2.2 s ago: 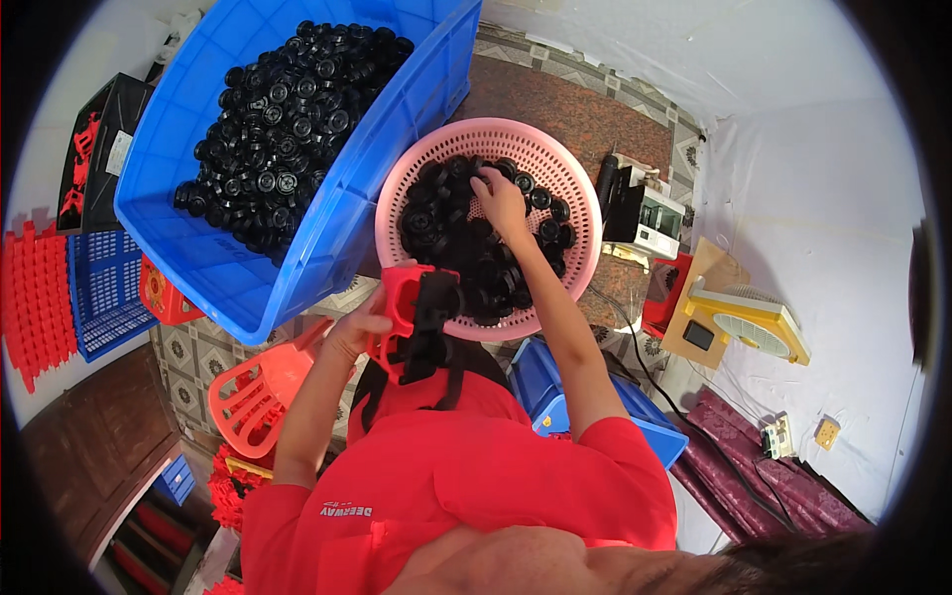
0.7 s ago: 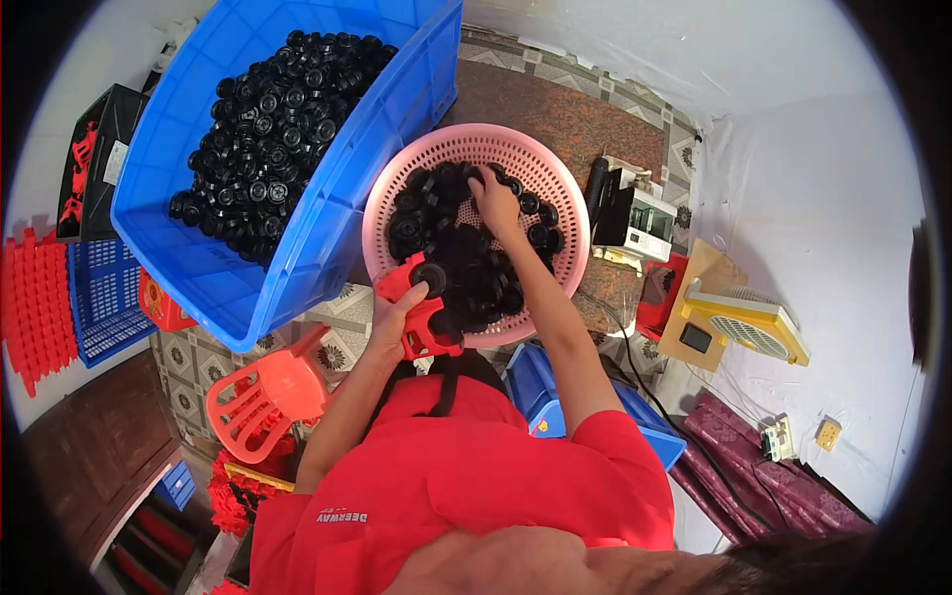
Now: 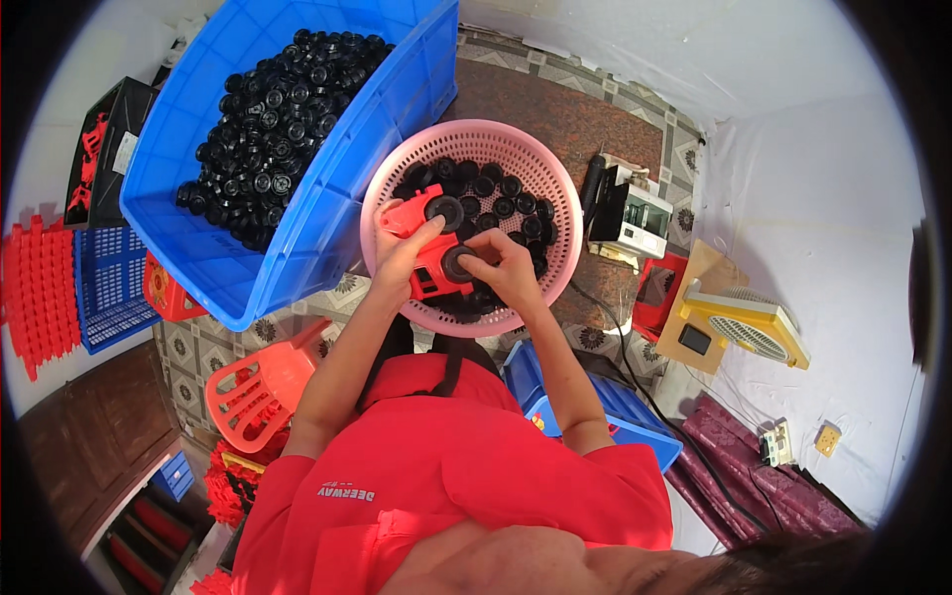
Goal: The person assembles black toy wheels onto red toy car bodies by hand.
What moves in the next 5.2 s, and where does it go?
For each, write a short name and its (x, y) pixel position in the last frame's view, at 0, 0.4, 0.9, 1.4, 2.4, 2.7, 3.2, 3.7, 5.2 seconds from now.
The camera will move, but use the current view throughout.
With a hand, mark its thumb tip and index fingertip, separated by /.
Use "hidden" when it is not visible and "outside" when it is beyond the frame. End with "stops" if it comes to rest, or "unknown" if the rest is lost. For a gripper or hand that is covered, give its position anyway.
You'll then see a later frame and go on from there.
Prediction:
red toy car body: (424, 242) (390, 234) (49, 177) hidden hidden hidden hidden hidden hidden
red toy car body: hidden hidden hidden hidden (551, 446) (468, 399) (366, 312) (383, 292) (410, 254)
black toy wheel: (443, 213) (421, 211) (42, 158) hidden hidden hidden hidden hidden hidden
black toy wheel: (460, 263) (436, 282) hidden hidden hidden hidden hidden hidden hidden
black toy wheel: hidden hidden hidden hidden hidden hidden (499, 277) (402, 287) (433, 227)
left hand: (436, 220)/(407, 199) (422, 294)/(337, 187) (39, 188)/(58, 188) (234, 403)/(307, 359) (539, 433)/(537, 414) (476, 363)/(486, 355) (366, 280)/(380, 268) (392, 277)/(378, 235) (424, 233)/(397, 203)
right hand: (464, 263)/(468, 243) (432, 280)/(453, 199) (368, 294)/(371, 262) (511, 397)/(513, 388) (532, 463)/(559, 458) (499, 434)/(508, 411) (500, 280)/(498, 266) (401, 294)/(416, 276) (434, 276)/(445, 260)

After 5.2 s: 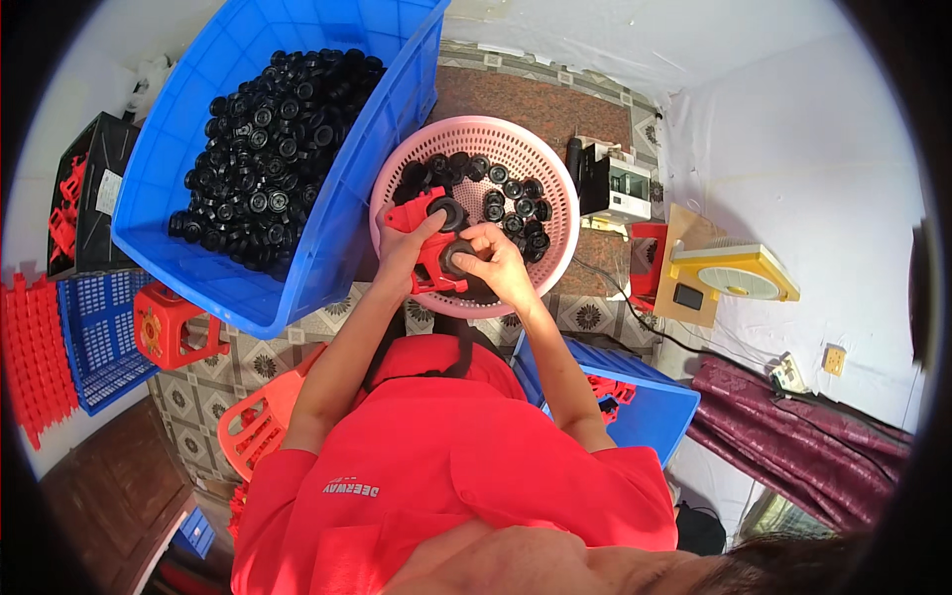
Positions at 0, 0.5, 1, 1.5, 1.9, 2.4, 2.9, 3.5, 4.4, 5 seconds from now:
red toy car body: (425, 242) (438, 244) (443, 250) (439, 264) (406, 313) (424, 261) (431, 281) (423, 258) (433, 190) (78, 233)
black toy wheel: (445, 214) (460, 213) (466, 221) hidden hidden hidden hidden hidden hidden hidden
black toy wheel: (458, 259) (468, 266) (473, 274) hidden hidden hidden hidden hidden hidden hidden
black toy wheel: hidden hidden hidden hidden hidden (477, 219) (456, 268) (433, 229) (459, 167) hidden
left hand: (440, 218)/(404, 198) (453, 230)/(414, 200) (467, 277)/(423, 211) (376, 264)/(398, 206) (379, 308)/(419, 262) (429, 246)/(400, 223) (447, 278)/(422, 236) (425, 238)/(412, 222) (465, 235)/(355, 162) (81, 226)/(68, 235)
right hand: (456, 257)/(463, 241) (460, 270)/(468, 227) (470, 270)/(474, 231) (463, 321)/(471, 248) (480, 196)/(477, 186) (486, 216)/(485, 202) (458, 263)/(449, 224) (479, 196)/(483, 181) (474, 231)/(479, 166) (311, 299)/(308, 218)

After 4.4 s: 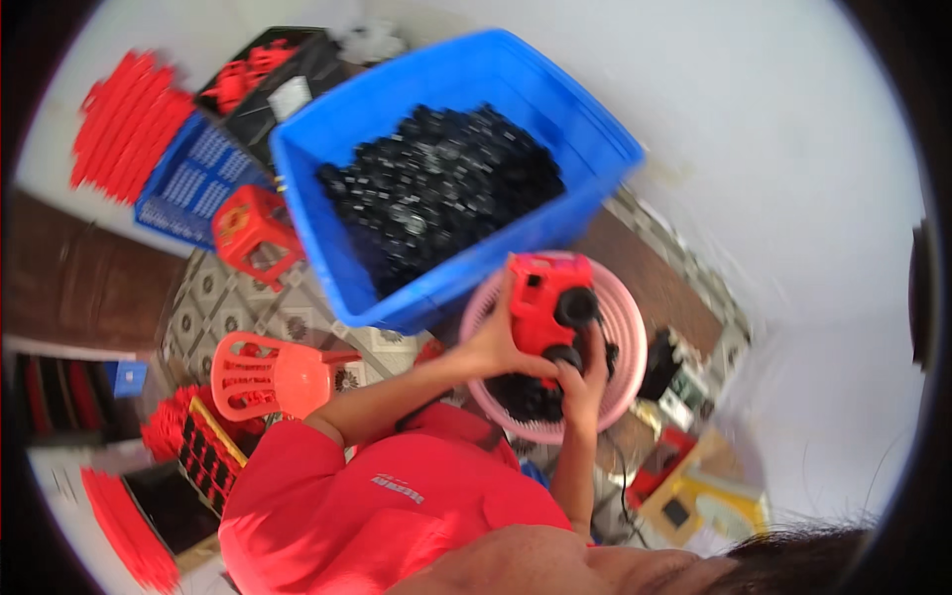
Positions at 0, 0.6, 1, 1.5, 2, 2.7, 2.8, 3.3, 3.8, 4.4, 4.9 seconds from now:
red toy car body: (546, 312) (256, 107) hidden hidden hidden hidden hidden hidden hidden hidden hidden
red toy car body: hidden hidden hidden (554, 541) (536, 547) (524, 476) (492, 435) (472, 359) (493, 354) (500, 360) (508, 355)
black toy wheel: hidden hidden hidden hidden hidden hidden hidden hidden (524, 347) (517, 355) (548, 348)
left hand: (546, 361)/(508, 253) (263, 105)/(244, 98) (310, 105)/(346, 80) (500, 517)/(503, 507) (504, 522)/(511, 509) (521, 457)/(532, 416) (495, 413)/(499, 387) (488, 344)/(493, 336) (515, 350)/(505, 325) (513, 361)/(485, 320) (525, 353)/(486, 315)
right hand: (553, 361)/(588, 315) (415, 330)/(450, 270) (445, 409)/(460, 398) (532, 524)/(528, 530) (538, 541)/(528, 549) (487, 497)/(526, 490) (522, 459)/(535, 447) (557, 351)/(565, 352) (517, 378)/(518, 360) (527, 354)/(527, 330) (562, 339)/(560, 332)

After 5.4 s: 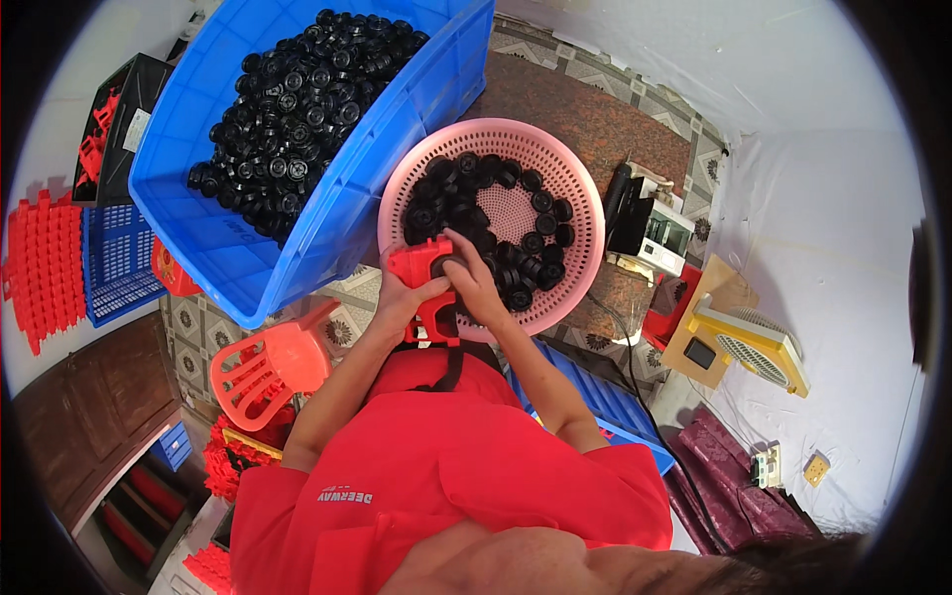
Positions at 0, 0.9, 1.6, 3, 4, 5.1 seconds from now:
red toy car body: (427, 289) (406, 254) (425, 269) (410, 273) (408, 307) (366, 269)
black toy wheel: (446, 269) (422, 221) (451, 237) hidden hidden hidden
black toy wheel: hidden (484, 227) (456, 292) hidden hidden hidden
black toy wheel: hidden hidden hidden (491, 219) (434, 292) (392, 221)
left hand: (445, 280)/(405, 241) (421, 230)/(415, 211) (444, 298)/(429, 242) (419, 264)/(400, 221) (426, 308)/(407, 252) (375, 243)/(331, 194)
right hand: (447, 264)/(447, 234) (489, 228)/(490, 208) (458, 299)/(464, 257) (503, 216)/(496, 196) (437, 284)/(437, 249) (437, 290)/(438, 235)

